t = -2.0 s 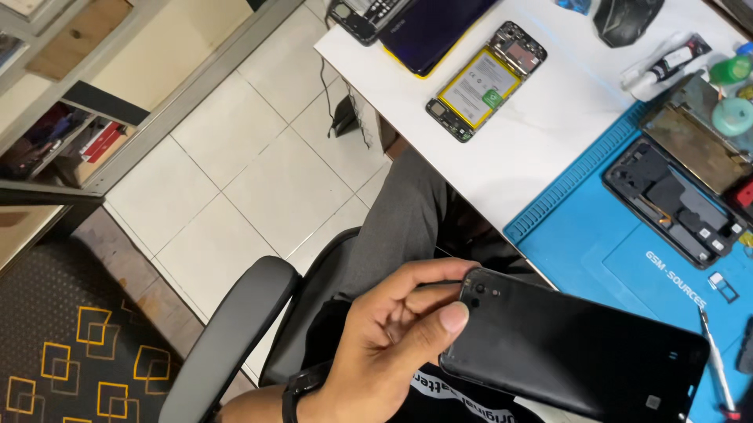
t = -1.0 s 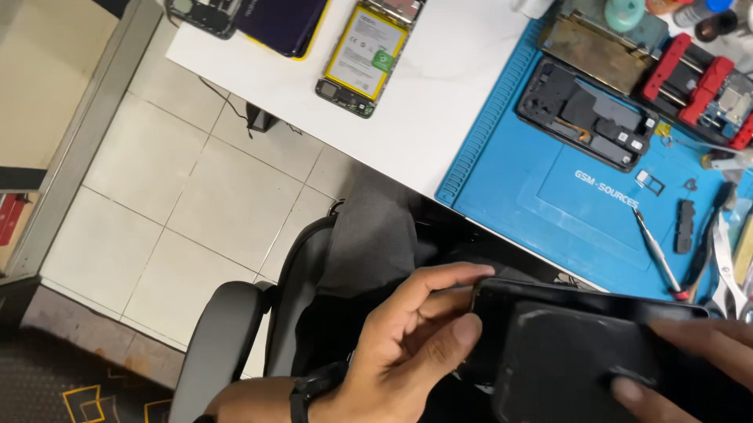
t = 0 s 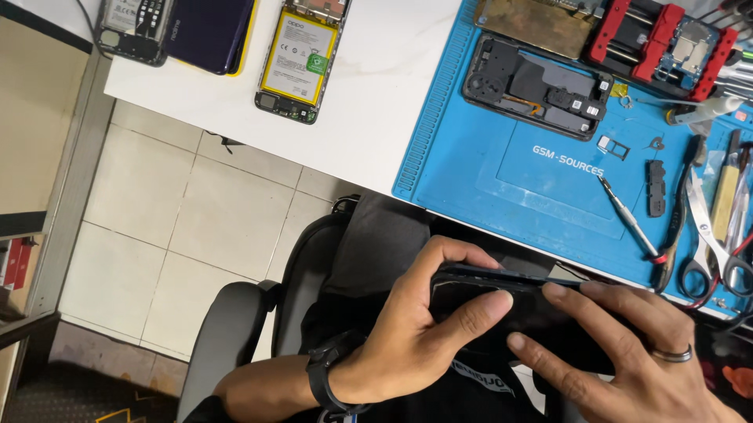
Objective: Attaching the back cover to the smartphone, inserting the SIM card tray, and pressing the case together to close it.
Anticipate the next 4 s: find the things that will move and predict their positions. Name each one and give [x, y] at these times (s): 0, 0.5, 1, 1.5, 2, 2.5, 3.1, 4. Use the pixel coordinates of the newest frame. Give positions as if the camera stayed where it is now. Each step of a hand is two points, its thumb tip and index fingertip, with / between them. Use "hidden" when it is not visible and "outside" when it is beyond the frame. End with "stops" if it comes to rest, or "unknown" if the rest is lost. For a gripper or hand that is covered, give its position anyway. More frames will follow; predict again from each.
black smartphone: [535, 317] [537, 316] [522, 334] [441, 368] [520, 322] [501, 306] [479, 310] [508, 302]
black phone back cover: [529, 277] [532, 282] [524, 317] [443, 352] [526, 316] [504, 299] [484, 306] [516, 285]
left hand: [502, 305]/[492, 274] [510, 311]/[494, 280] [497, 330]/[486, 303] [422, 369]/[440, 351] [518, 343]/[515, 309] [507, 330]/[510, 296] [468, 332]/[479, 303] [518, 345]/[511, 332]
right hand: [534, 397]/[516, 341] [540, 356]/[515, 341] [579, 367]/[590, 319] [503, 400]/[488, 367] [552, 359]/[554, 311] [553, 338]/[557, 312] [529, 346]/[515, 303] [584, 340]/[563, 292]

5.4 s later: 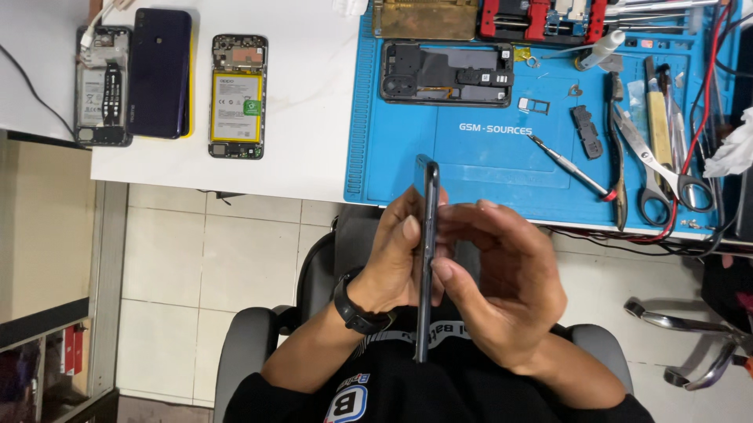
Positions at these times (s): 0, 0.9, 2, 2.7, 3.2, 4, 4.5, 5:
black smartphone: [427, 253] [419, 224] [413, 225] [420, 234] [429, 237] [424, 230] [408, 213] [403, 199]
black phone back cover: [431, 253] [422, 224] hidden hidden hidden hidden hidden hidden
left hand: [412, 232]/[443, 220] [404, 231]/[443, 207] [428, 230]/[426, 209] [430, 233]/[430, 213] [442, 229]/[440, 209] [423, 205]/[436, 194] [395, 182]/[410, 193] [330, 173]/[446, 177]
right hand: [447, 272]/[492, 218] [439, 260]/[516, 221] [458, 259]/[526, 249] [459, 229]/[455, 242] [458, 256]/[472, 235] [474, 249]/[464, 262] [518, 307]/[528, 280] [459, 280]/[514, 231]

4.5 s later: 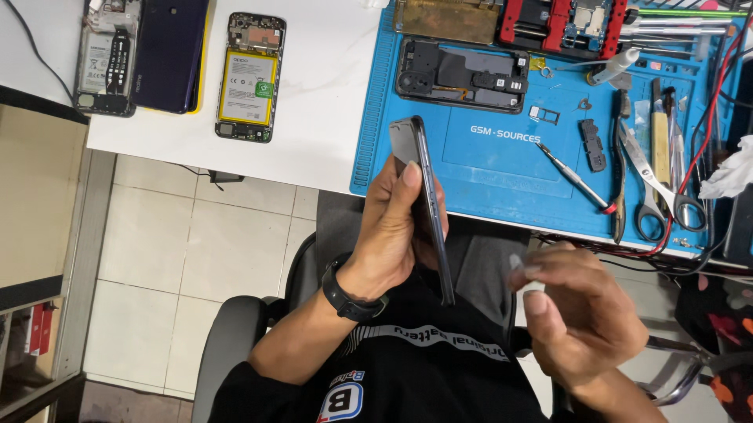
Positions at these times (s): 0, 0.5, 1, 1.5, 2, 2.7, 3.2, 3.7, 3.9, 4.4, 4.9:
black smartphone: [424, 206] [421, 191] [403, 200] [145, 245] [27, 296] [164, 201] [427, 183] [507, 217] [486, 209] [471, 191] [468, 189]
left hand: [414, 173]/[425, 187] [349, 159]/[465, 173] [353, 163]/[444, 172] [71, 275]/[183, 220] outside/[25, 263] [104, 201]/[185, 166] [358, 139]/[483, 158] [449, 155]/[588, 173] [428, 165]/[553, 164] [416, 151]/[524, 155] [406, 147]/[526, 152]
right hand: [527, 306]/[538, 281] [465, 278]/[525, 233] [540, 244]/[563, 259] [403, 273]/[396, 263] [281, 117]/[288, 110] [310, 163]/[331, 166] [435, 283]/[428, 264] [617, 283]/[622, 246] [573, 275]/[584, 234] [571, 249]/[576, 224] [563, 257]/[536, 235]

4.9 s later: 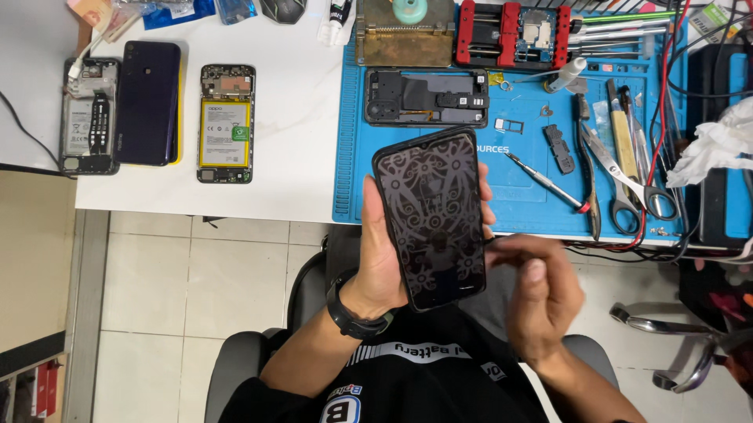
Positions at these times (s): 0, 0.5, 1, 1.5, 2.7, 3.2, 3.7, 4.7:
black smartphone: [433, 219] [404, 234] [402, 234] [406, 239] [411, 236] [411, 240] [398, 249] [421, 257]
left hand: [369, 187]/[483, 178] [328, 196]/[448, 210] [326, 199]/[442, 204] [329, 200]/[443, 209] [344, 178]/[426, 166] [346, 185]/[416, 192] [310, 195]/[414, 223] [381, 201]/[463, 235]
right hand: [534, 272]/[509, 251] [474, 297]/[472, 270] [469, 296]/[467, 271] [473, 297]/[471, 274] [479, 290]/[478, 268] [478, 293]/[477, 269] [466, 297]/[465, 274] [471, 313]/[451, 262]

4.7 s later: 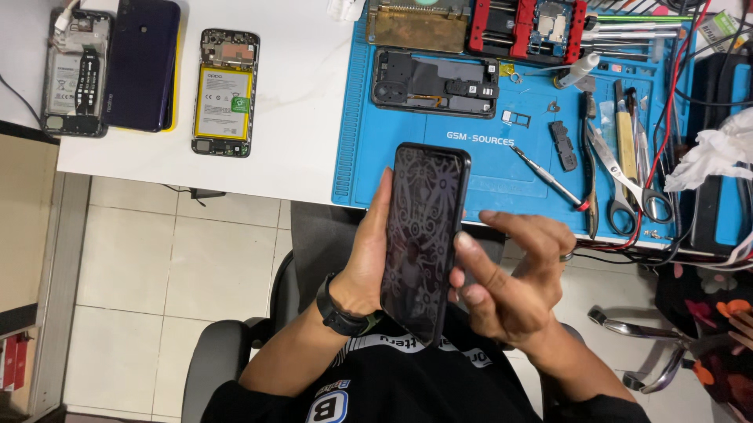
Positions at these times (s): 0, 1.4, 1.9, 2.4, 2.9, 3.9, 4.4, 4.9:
black smartphone: [424, 241] [350, 91] [331, 151] [197, 184] [195, 184] [417, 218] [429, 217] [427, 220]
small black plastic speaker piece: [564, 145] [570, 126] [464, 147] [327, 50] [292, 48] [293, 57] stops
left hand: [387, 181]/[468, 221] [273, 63]/[395, 48] [274, 143]/[347, 114] [128, 199]/[197, 141] [127, 196]/[202, 144] [367, 188]/[456, 188] [380, 191]/[462, 193] [376, 191]/[469, 198]
right hand: [477, 296]/[459, 245] [578, 144]/[579, 123] [482, 166]/[476, 148] [348, 78]/[337, 69] [298, 99]/[300, 78] [521, 129]/[519, 104] [474, 272]/[478, 219] [542, 243]/[533, 222]

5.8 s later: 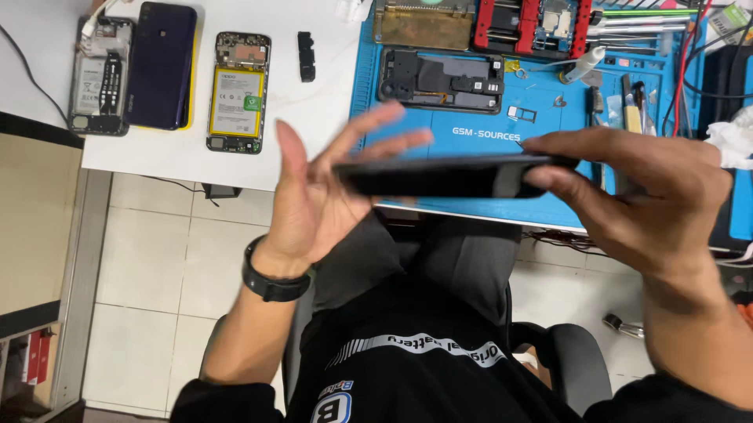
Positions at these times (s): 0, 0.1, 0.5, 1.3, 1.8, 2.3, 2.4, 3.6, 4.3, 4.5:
black smartphone: [453, 177] [414, 116] [394, 133] [414, 144] [384, 200] [358, 240] [380, 263] [395, 139] [411, 102] [431, 117]
left hand: [322, 148]/[414, 149] [363, 164]/[358, 116] [432, 157]/[371, 93] [451, 186]/[353, 104] [415, 232]/[340, 164] [356, 310]/[321, 214] [368, 329]/[347, 215] [400, 207]/[321, 69] [460, 151]/[345, 39] [455, 147]/[377, 53]
right hand: [515, 195]/[524, 164] [483, 197]/[503, 160] [451, 226]/[431, 192] [458, 227]/[451, 225] [447, 199]/[420, 184] [427, 215]/[397, 193] [416, 226]/[396, 205] [487, 176]/[477, 142] [439, 212]/[424, 198] [442, 214]/[430, 205]

